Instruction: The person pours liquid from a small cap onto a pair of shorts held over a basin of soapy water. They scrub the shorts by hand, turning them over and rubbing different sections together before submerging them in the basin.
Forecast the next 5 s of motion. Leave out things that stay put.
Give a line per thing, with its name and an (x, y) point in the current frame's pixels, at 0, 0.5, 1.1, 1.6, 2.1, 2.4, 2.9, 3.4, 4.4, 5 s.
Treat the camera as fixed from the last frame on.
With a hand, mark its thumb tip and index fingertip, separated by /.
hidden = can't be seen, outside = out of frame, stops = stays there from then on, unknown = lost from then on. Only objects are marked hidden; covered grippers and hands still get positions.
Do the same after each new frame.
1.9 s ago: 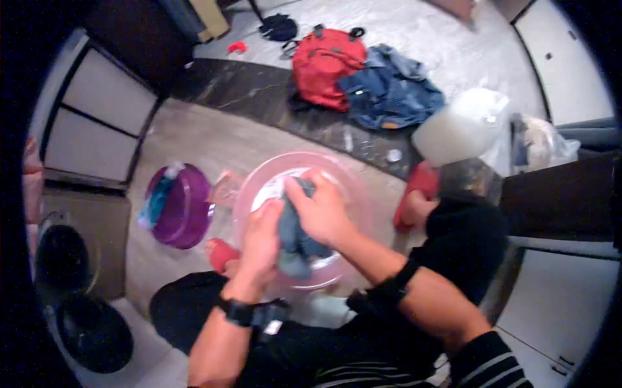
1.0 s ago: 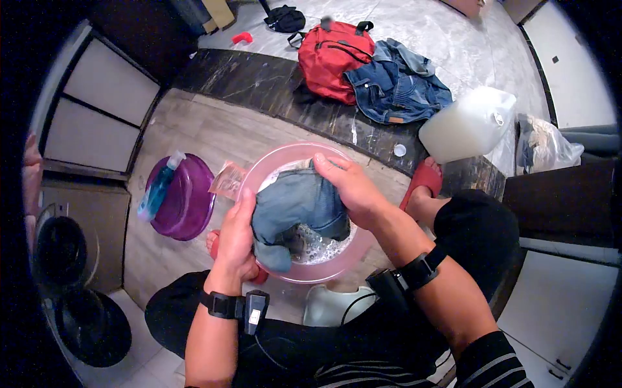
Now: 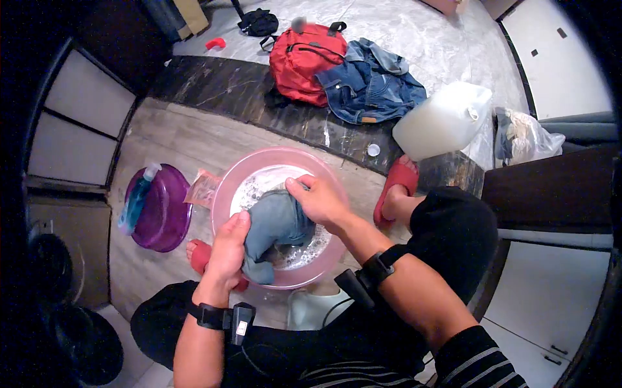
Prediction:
light blue ripped denim shorts: (275, 225) (278, 235) (272, 225) (266, 220) (274, 212) (272, 210) (258, 209) (245, 250) (236, 259) (235, 252)
small translucent white cap: (373, 149) (373, 149) (373, 149) (373, 149) (373, 149) (371, 148) (346, 121) (222, 223) (215, 241) (234, 247)
left hand: (244, 212)/(261, 214) (272, 243)/(278, 238) (252, 214)/(270, 218) (246, 211)/(262, 210) (245, 207)/(258, 206) (238, 207)/(255, 207) (234, 207)/(252, 202) (218, 228)/(244, 216) (213, 239)/(238, 227) (211, 237)/(237, 223)
right hand: (287, 182)/(291, 190) (264, 189)/(273, 205) (313, 103)/(340, 78) (380, 100)/(383, 105) (369, 156)/(384, 143) (369, 156)/(377, 144) (344, 129)/(350, 115) (248, 224)/(225, 199) (246, 234)/(219, 218) (262, 241)/(235, 225)

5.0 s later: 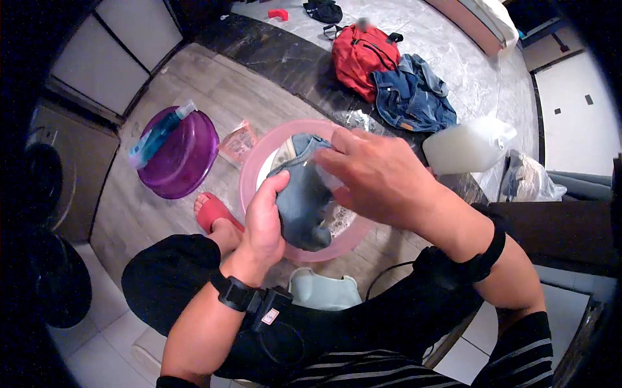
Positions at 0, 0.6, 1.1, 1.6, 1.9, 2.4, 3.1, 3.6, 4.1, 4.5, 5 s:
light blue ripped denim shorts: (302, 194) (310, 186) (321, 184) (330, 176) (332, 174) (328, 185) (323, 176) (330, 173) (329, 205) (324, 215) (332, 203)
small translucent white cap: (329, 178) (361, 150) (404, 155) (392, 158) (398, 150) stops
left hand: (284, 171)/(312, 166) (282, 173)/(309, 165) (291, 174)/(313, 174) (304, 168)/(313, 174) (311, 166)/(319, 173) (304, 171)/(327, 170) (301, 137)/(322, 145) (322, 128)/(325, 132) (327, 137)/(317, 149) (329, 136)/(313, 159) (335, 129)/(335, 154)
right hand: (345, 184)/(328, 160) (363, 167)/(353, 137) (394, 155)/(400, 152) (387, 162)/(395, 153) (392, 148)/(406, 144) (348, 154)/(337, 151) (321, 154)/(335, 147) (334, 130)/(342, 130) (334, 143)/(335, 139) (335, 142)/(333, 144) (339, 140)/(338, 137)

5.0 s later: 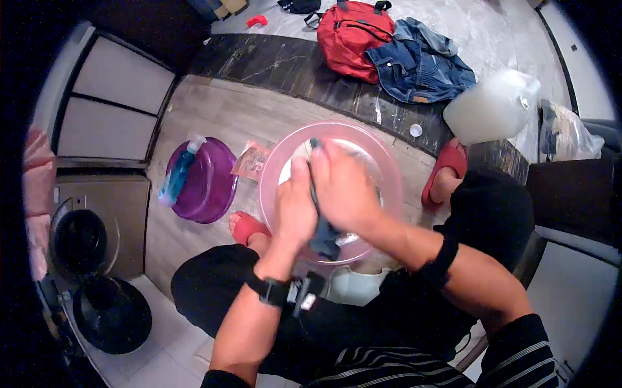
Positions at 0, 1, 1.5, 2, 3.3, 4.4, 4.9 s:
light blue ripped denim shorts: (322, 225) (324, 220) (322, 217) (313, 196) (343, 175) (311, 188) (312, 203)
left hand: (299, 155)/(320, 170) (301, 156)/(328, 180) (291, 161)/(328, 173) (273, 159)/(300, 143) (314, 235)/(312, 194) (274, 154)/(310, 144) (289, 166)/(323, 158)
right hand: (314, 159)/(321, 150) (318, 155)/(325, 143) (317, 154)/(327, 136) (315, 138)/(313, 149) (357, 107)/(350, 119) (314, 123)/(319, 126) (301, 127)/(304, 134)

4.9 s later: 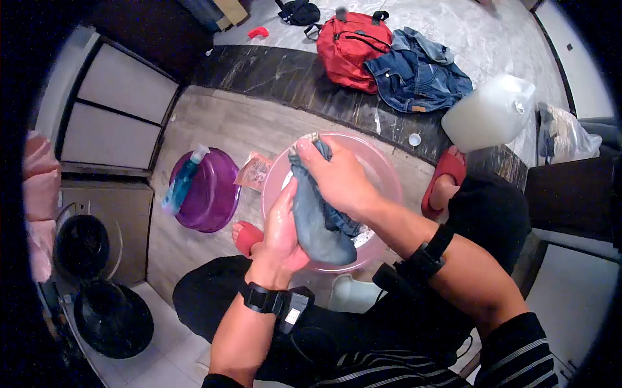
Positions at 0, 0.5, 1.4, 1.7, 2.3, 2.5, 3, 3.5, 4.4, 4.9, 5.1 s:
light blue ripped denim shorts: (313, 211) (318, 202) (345, 168) (338, 174) (339, 182) (342, 185) (351, 167) (318, 190) (339, 195) (313, 186) (301, 190)
left hand: (291, 176)/(323, 169) (297, 168)/(332, 158) (306, 232)/(305, 206) (292, 221)/(299, 194) (300, 228)/(288, 199) (305, 236)/(298, 221) (287, 212)/(296, 182) (252, 197)/(286, 170) (304, 239)/(301, 209) (247, 179)/(272, 164) (252, 166)/(283, 156)
right hand: (302, 139)/(305, 145) (310, 131)/(316, 135) (391, 95)/(363, 116) (390, 96)/(363, 117) (365, 129)/(358, 135) (369, 133)/(360, 134) (402, 99)/(386, 106) (356, 170)/(366, 151) (357, 167)/(351, 151) (348, 167)/(351, 160) (318, 197)/(325, 176)

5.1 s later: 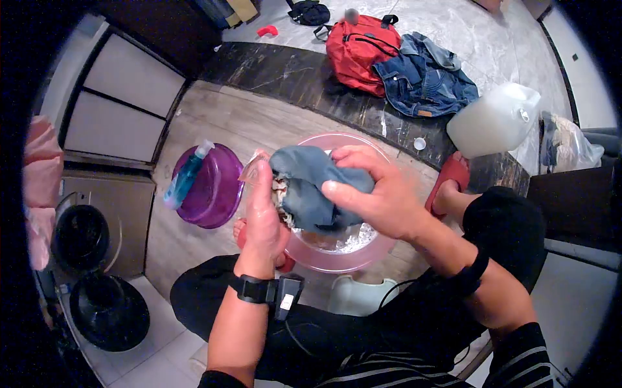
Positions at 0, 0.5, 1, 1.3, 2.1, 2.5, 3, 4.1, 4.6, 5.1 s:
light blue ripped denim shorts: (311, 186) (338, 207) (326, 207) (311, 212) (331, 199) (314, 212) (342, 189) (330, 192) (344, 193) (324, 177)
left hand: (262, 160)/(292, 153) (305, 164)/(333, 171) (295, 171)/(324, 165) (292, 173)/(322, 173) (300, 211)/(295, 201) (312, 227)/(312, 205) (300, 189)/(306, 210) (283, 180)/(298, 171) (315, 190)/(339, 195) (296, 178)/(321, 180)
right hand: (329, 193)/(335, 174) (330, 147)/(325, 158) (320, 142)/(318, 158) (301, 194)/(312, 182) (342, 152)/(331, 165) (324, 233)/(324, 215) (349, 165)/(334, 169) (355, 154)/(351, 149) (349, 154)/(343, 148) (305, 192)/(322, 196)

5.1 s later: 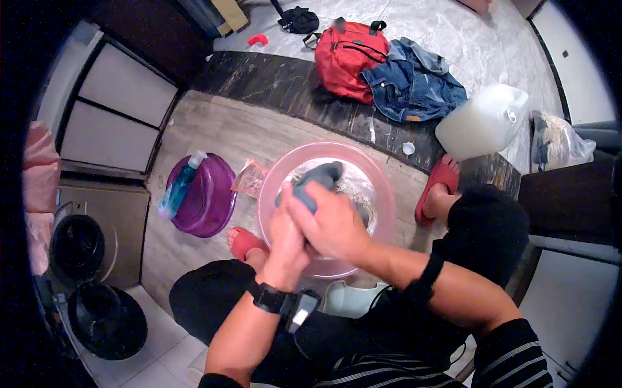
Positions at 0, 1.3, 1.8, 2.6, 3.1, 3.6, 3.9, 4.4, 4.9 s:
light blue ripped denim shorts: (311, 186) (306, 205) (320, 219) (312, 206) (303, 207) (318, 216) (309, 213) (299, 192) (296, 189)
left hand: (284, 188)/(310, 189) (281, 186)/(307, 190) (288, 195)/(311, 193) (257, 195)/(287, 189) (260, 214)/(270, 179) (311, 234)/(319, 223) (327, 241)/(319, 204) (281, 211)/(286, 183) (322, 233)/(319, 205)
right hand: (293, 202)/(310, 205) (285, 218)/(302, 217) (320, 167)/(327, 169) (340, 193)/(332, 180) (332, 216)/(334, 225) (333, 208)/(321, 194) (337, 224)/(320, 208) (335, 176)/(330, 163) (308, 237)/(309, 210)

